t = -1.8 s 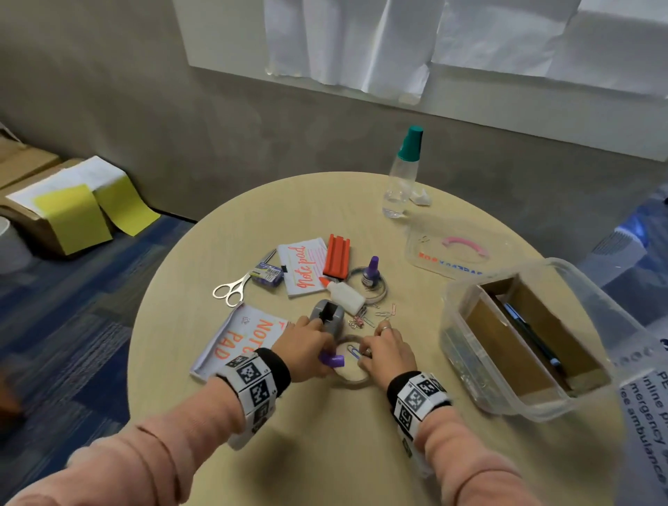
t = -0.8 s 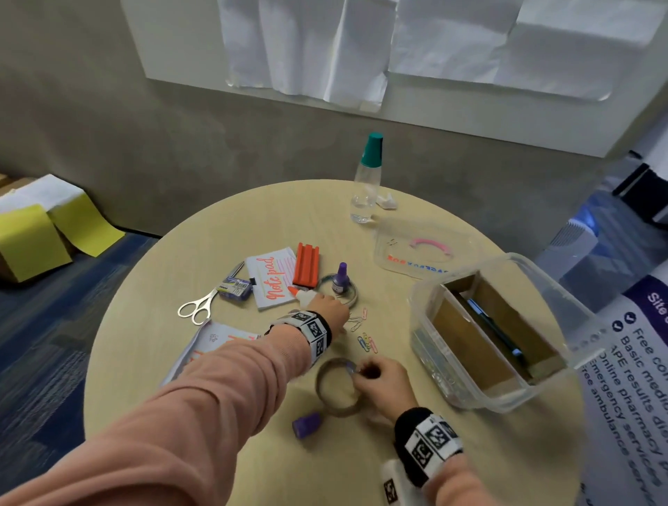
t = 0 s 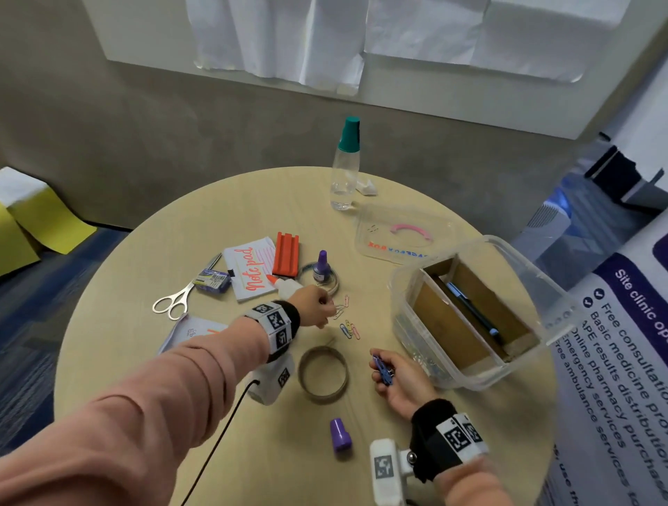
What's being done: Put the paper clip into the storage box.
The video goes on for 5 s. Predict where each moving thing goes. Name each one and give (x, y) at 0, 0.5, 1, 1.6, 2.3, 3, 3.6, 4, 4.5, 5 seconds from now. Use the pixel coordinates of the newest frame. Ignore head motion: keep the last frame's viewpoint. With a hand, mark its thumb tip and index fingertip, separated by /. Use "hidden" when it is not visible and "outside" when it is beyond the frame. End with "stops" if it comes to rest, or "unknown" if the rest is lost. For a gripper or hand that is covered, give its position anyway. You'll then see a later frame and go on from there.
beige tape roll: (324, 373) (324, 373) (324, 373) (324, 373) (324, 373) (324, 373) (318, 374) (298, 322) (207, 292) (275, 292)
blue paper clip: (345, 331) (345, 331) (348, 337) (351, 346) stops
left hand: (333, 306)/(332, 313) (337, 329)/(329, 323) (325, 329)/(323, 325) (334, 316)/(326, 322) (418, 269)/(416, 272) (333, 315)/(341, 317) (303, 392)/(310, 357) (302, 301)/(295, 314) (215, 289)/(219, 298) (296, 270)/(303, 277)
right hand: (378, 353)/(370, 353) (364, 335)/(368, 346) (347, 326)/(355, 325) (353, 335)/(357, 345) (445, 307)/(435, 310) (456, 311)/(449, 327) (316, 392)/(316, 386) (367, 338)/(360, 329) (351, 342)/(356, 342) (355, 343)/(353, 342)

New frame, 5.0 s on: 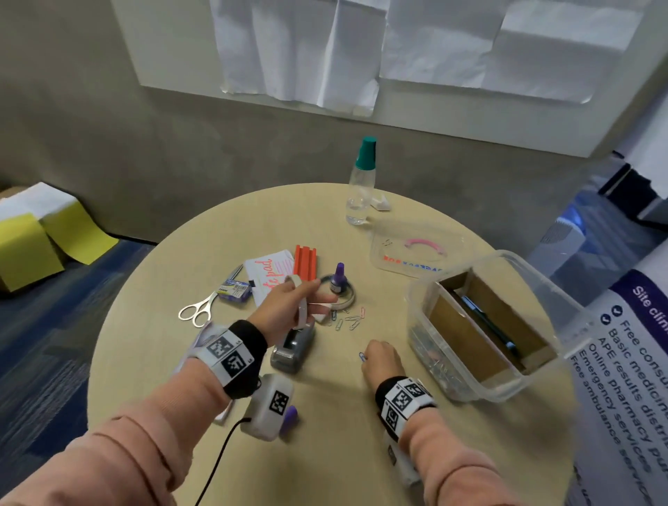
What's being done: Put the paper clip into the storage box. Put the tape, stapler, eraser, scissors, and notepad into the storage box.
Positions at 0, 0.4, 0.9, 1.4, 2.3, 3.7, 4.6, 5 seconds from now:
clear plastic storage box: (493, 328) (493, 328) (493, 328) (493, 328) (493, 328) (484, 335) (470, 337) (470, 337)
beige tape roll: (299, 300) (334, 294) (328, 285) (300, 286) (313, 289) (340, 295) (353, 333) (389, 317)
left hand: (318, 280)/(324, 287) (344, 310)/(347, 296) (336, 301)/(345, 288) (304, 289)/(313, 290) (322, 291)/(332, 292) (354, 297)/(359, 298) (355, 290)/(367, 319) (339, 294)/(348, 294)
right hand: (371, 354)/(369, 352) (379, 360)/(367, 357) (356, 361)/(363, 357) (369, 300)/(368, 311) (366, 343)/(370, 349) (481, 386)/(493, 344) (375, 327)/(373, 306) (417, 306)/(408, 294)

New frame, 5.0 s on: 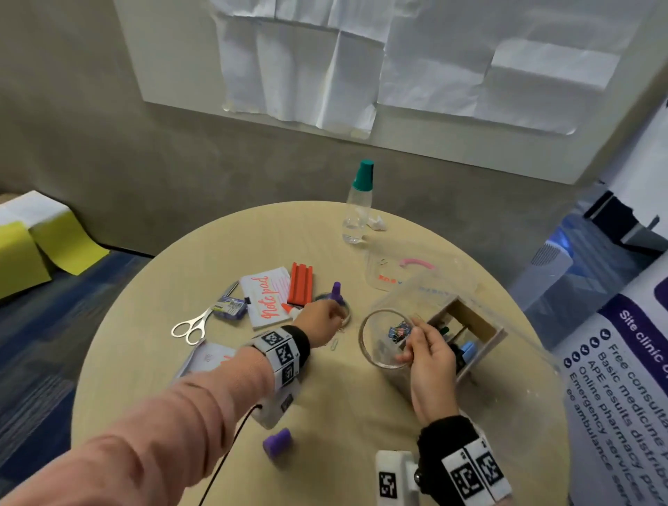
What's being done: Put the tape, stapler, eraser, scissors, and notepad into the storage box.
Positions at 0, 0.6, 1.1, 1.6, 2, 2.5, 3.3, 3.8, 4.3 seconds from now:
beige tape roll: (386, 339) (407, 328) (375, 332) (336, 380) (335, 402) (354, 400) (548, 398) (544, 411) (515, 410)
thin clear tape roll: (334, 308) (342, 306) (362, 294) (340, 365) (346, 391) (365, 387) (543, 398) (531, 412) (506, 413)
large notepad lettered NOTE PAD: (207, 361) (207, 361) (207, 361) (207, 361) (207, 391) (200, 375) (496, 357) (506, 365) (504, 357)
left hand: (335, 314)/(344, 314) (339, 313)/(337, 315) (349, 320)/(351, 315) (285, 330)/(289, 326) (204, 396)/(185, 391) (194, 370)/(197, 367) (490, 335)/(479, 313) (495, 334)/(512, 333) (483, 363)/(500, 343)
right hand: (413, 328)/(405, 316) (435, 330)/(426, 316) (397, 317)/(390, 304) (339, 360)/(340, 351) (334, 386)/(349, 361) (356, 385)/(356, 347) (544, 380)/(561, 378) (512, 372)/(510, 371) (487, 379)/(486, 379)

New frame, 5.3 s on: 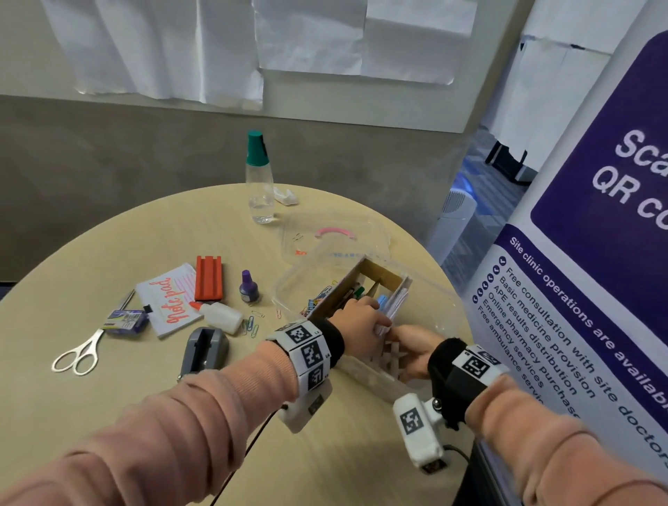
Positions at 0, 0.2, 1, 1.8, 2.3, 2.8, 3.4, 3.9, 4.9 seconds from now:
large notepad lettered NOTE PAD: (391, 305) (380, 329) (380, 329) (380, 329) (407, 306) (397, 293) (395, 296) (396, 302) (380, 324)
grey stapler: (204, 353) (204, 353) (212, 344) (398, 255) (449, 301) (440, 304) (430, 308) (415, 344) (399, 364)
left hand: (381, 335)/(392, 319) (335, 303)/(349, 286) (226, 350)/(197, 313) (412, 280)/(385, 199) (413, 331)/(408, 306) (388, 341)/(397, 319) (369, 352)/(382, 331) (375, 339)/(389, 321) (318, 338)/(317, 337)
right hand: (384, 341)/(378, 343) (383, 344)/(375, 349) (367, 293)/(363, 269) (395, 256)/(396, 237) (446, 286)/(469, 273) (435, 300)/(468, 284) (422, 303)/(446, 284) (405, 311)/(427, 319) (389, 356)/(400, 345)

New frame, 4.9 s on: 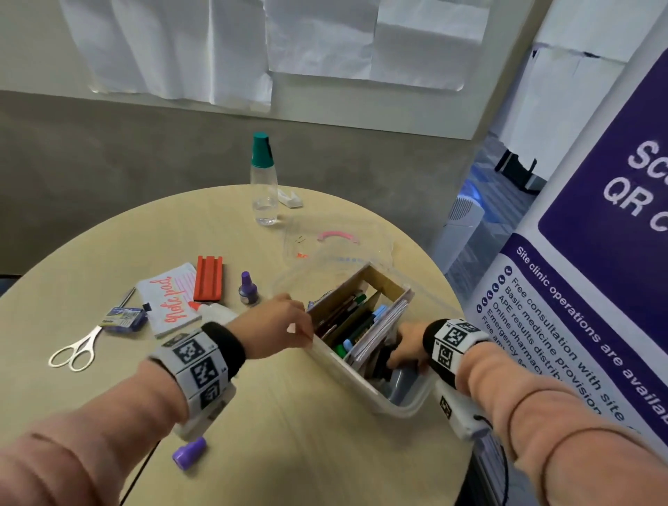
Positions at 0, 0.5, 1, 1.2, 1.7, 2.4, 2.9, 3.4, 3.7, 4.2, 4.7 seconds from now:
beige tape roll: hidden hidden hidden hidden hidden hidden (402, 362) (396, 350) (393, 344) (398, 339) hidden
grey stapler: (397, 373) (395, 370) (395, 375) (393, 376) (391, 377) (394, 357) (381, 366) stops
left hand: (313, 344)/(313, 343) (321, 344)/(321, 333) (319, 345)/(319, 333) (321, 344)/(321, 332) (319, 351)/(318, 338) (323, 344)/(324, 336) stops
right hand: (386, 365)/(398, 353) (403, 348)/(401, 342) (402, 347)/(411, 335) (384, 354)/(391, 347) (379, 353)/(381, 346) (391, 331)/(396, 339) (407, 342)/(406, 330) (403, 337)/(396, 330) (406, 333)/(393, 335) (403, 329)/(405, 333) (389, 335)/(382, 342)

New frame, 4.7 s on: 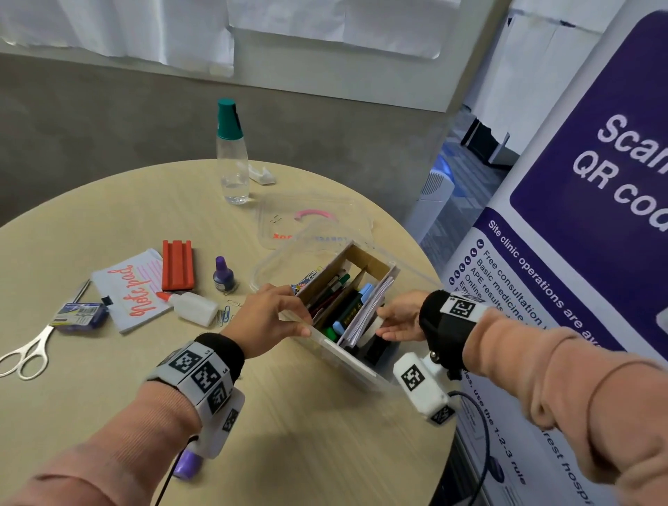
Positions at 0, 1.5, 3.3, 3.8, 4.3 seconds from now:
beige tape roll: hidden (380, 328) hidden hidden (386, 361)

